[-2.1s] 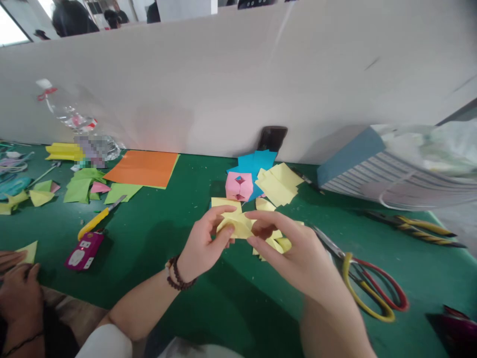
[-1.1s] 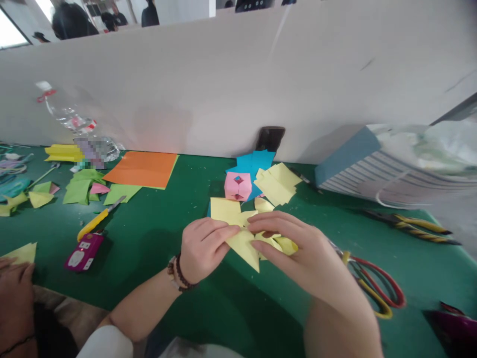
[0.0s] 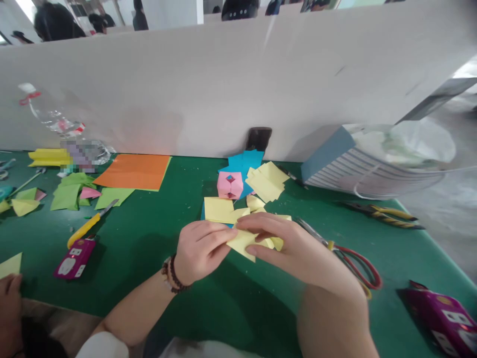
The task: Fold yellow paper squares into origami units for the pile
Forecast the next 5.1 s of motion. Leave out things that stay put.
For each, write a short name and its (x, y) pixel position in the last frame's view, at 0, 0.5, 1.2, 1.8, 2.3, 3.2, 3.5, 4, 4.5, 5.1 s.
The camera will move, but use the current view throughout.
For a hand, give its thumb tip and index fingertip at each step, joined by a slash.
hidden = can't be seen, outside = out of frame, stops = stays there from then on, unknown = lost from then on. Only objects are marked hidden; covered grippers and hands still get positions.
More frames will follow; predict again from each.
folded yellow origami unit: (243, 243) (247, 245) (246, 235) (218, 242) (269, 247) (261, 238) (264, 246) stops
yellow paper square: (219, 209) (219, 209) (219, 209) (219, 209) (219, 209) (219, 209) (219, 209) (216, 208) (218, 212) (223, 282)
left hand: (230, 237)/(238, 234) (233, 244)/(242, 238) (231, 244)/(238, 240) (205, 220)/(210, 215) (210, 228)/(213, 223) (249, 268)/(252, 255) (211, 221)/(216, 216) (210, 215)/(214, 218) (208, 220)/(207, 226) (207, 296)/(212, 300)
right hand: (247, 244)/(237, 227) (250, 239)/(242, 233) (255, 232)/(247, 229) (235, 252)/(232, 242) (276, 244)/(274, 232) (269, 247)/(267, 233) (280, 254)/(271, 245) (247, 267)/(236, 265) (247, 261)/(239, 253) (244, 292)/(230, 286)

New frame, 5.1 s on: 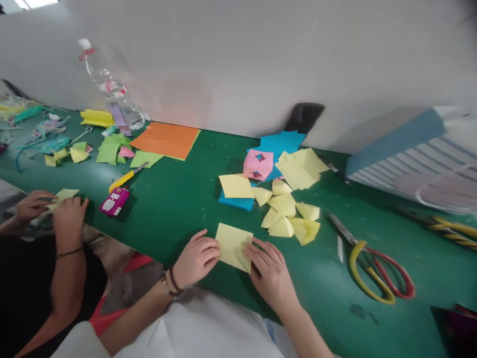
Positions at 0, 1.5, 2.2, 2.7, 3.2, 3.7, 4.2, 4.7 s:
yellow paper square: (234, 247) (235, 242) (236, 242) (237, 242) (235, 241) (238, 245) (239, 235) (240, 237)
left hand: (218, 253)/(222, 258) (232, 265)/(238, 253) (231, 268)/(237, 253) (232, 266)/(237, 254) (233, 268)/(237, 253) (233, 267)/(238, 253) (225, 242)/(237, 240) (227, 241)/(239, 238)
right hand: (252, 259)/(240, 251) (251, 246)/(244, 239) (250, 247)/(244, 238) (253, 265)/(248, 258) (247, 256)/(244, 256) (269, 271)/(267, 270) (252, 243)/(250, 242) (240, 248)/(241, 255)

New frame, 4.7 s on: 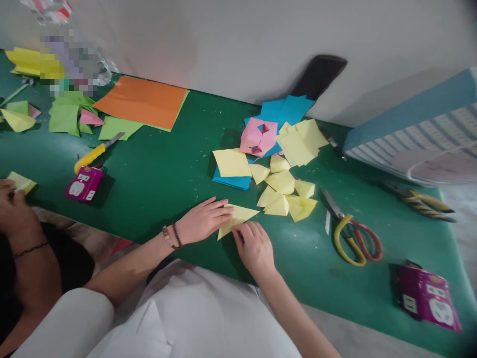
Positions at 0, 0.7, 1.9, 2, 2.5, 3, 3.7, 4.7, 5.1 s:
left hand: (222, 222)/(234, 218) (217, 221)/(233, 216) (217, 234)/(219, 229) (220, 228)/(222, 219) (216, 222)/(225, 216) (217, 221)/(227, 216) (218, 221)/(227, 215) stops
right hand: (235, 228)/(235, 235) (244, 230)/(245, 221) (245, 234)/(238, 230) (244, 227)/(239, 221) (238, 217)/(234, 213) (238, 216)/(234, 212) (237, 215)/(233, 212) (232, 250)/(229, 238) (257, 243)/(258, 238)

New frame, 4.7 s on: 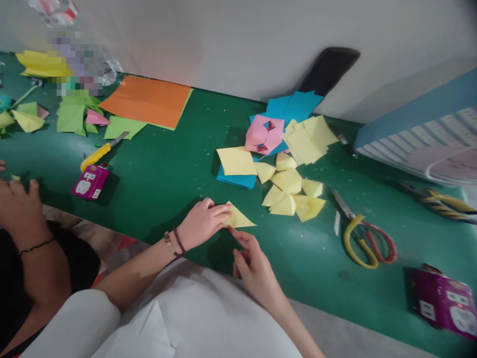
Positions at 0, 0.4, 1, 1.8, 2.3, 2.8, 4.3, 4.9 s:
yellow paper square: (233, 217) (234, 217) (232, 216) (233, 217) (236, 221) (230, 231) (230, 222) (230, 222)
left hand: (227, 223)/(232, 216) (224, 223)/(231, 215) (216, 217)/(231, 216) (217, 213)/(230, 215) (219, 217)/(243, 210) (213, 223)/(217, 236) (223, 229)/(229, 226) (221, 228)/(229, 225)
right hand: (236, 250)/(233, 237) (262, 243)/(263, 238) (240, 225)/(239, 232) (215, 227)/(214, 228) (245, 231)/(246, 226) (244, 246)/(237, 230) (240, 221)/(235, 219) (240, 220)/(235, 218)

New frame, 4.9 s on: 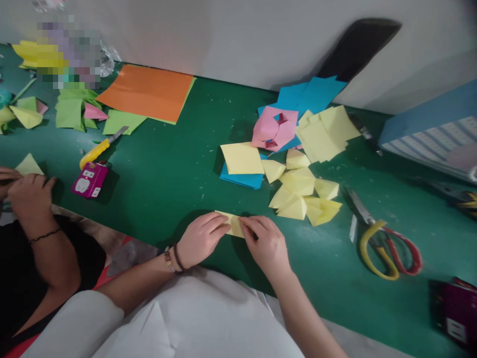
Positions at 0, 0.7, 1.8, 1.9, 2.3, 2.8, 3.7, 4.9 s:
yellow paper square: (233, 225) (234, 225) (235, 225) (235, 225) (235, 226) (234, 225) (234, 227) (230, 235)
left hand: (224, 231)/(232, 228) (222, 230)/(232, 227) (225, 231)/(231, 226) (225, 231)/(231, 226) (226, 230)/(230, 226) (217, 223)/(228, 226) (222, 230)/(228, 225) (215, 239)/(217, 235)
right hand: (244, 223)/(239, 220) (244, 223)/(239, 219) (226, 270)/(224, 253) (226, 271)/(224, 251) (240, 271)/(239, 252) (245, 236)/(244, 241) (257, 230)/(261, 226) (247, 249)/(240, 246)

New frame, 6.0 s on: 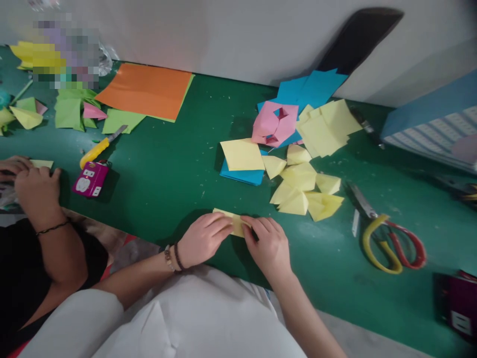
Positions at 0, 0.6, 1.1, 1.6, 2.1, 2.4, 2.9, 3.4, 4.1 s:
left hand: (226, 233)/(235, 229) (226, 233)/(235, 226) (226, 233)/(234, 228) (228, 242)/(234, 227) (226, 240)/(234, 225) (226, 241)/(234, 223) (226, 240)/(233, 224) (210, 233)/(234, 214) (206, 229)/(235, 210)
right hand: (245, 223)/(241, 219) (246, 224)/(241, 219) (246, 222)/(241, 218) (245, 222)/(241, 218) (237, 260)/(232, 256) (230, 265)/(224, 253) (249, 269)/(246, 254) (237, 231)/(237, 239) (214, 225)/(215, 231)

